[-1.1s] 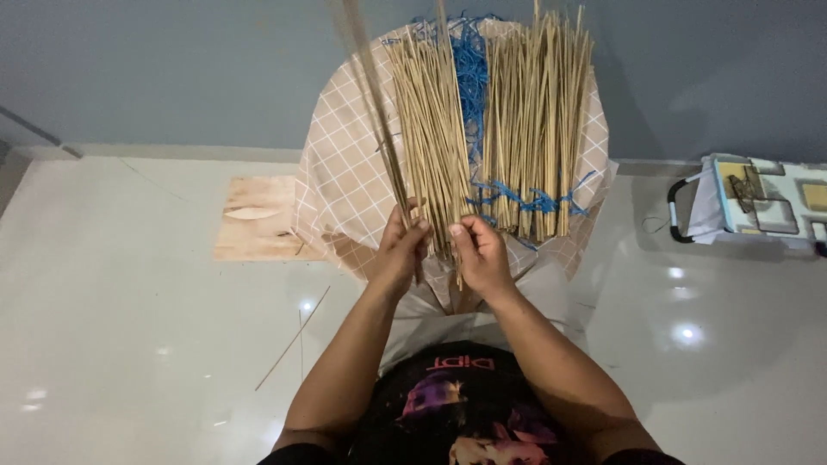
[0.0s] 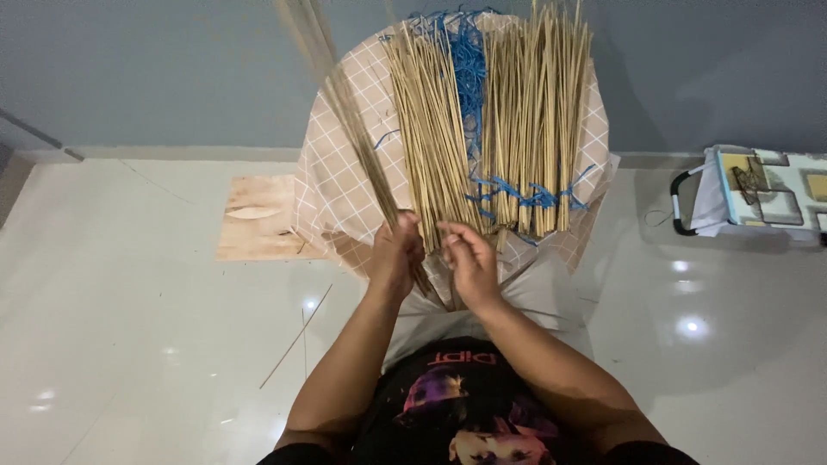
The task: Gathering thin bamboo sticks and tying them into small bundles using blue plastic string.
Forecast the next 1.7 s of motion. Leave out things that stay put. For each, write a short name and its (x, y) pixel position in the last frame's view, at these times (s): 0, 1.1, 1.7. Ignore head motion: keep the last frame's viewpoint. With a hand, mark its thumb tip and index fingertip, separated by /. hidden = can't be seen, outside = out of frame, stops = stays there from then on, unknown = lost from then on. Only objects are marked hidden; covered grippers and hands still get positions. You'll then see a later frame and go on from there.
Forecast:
bunch of thin bamboo sticks: (358, 142) (269, 106) (241, 166)
left hand: (410, 216)/(413, 218) (363, 171)/(369, 196) (413, 211)/(414, 241)
right hand: (451, 235)/(437, 226) (452, 240)/(443, 239) (432, 264)/(436, 258)

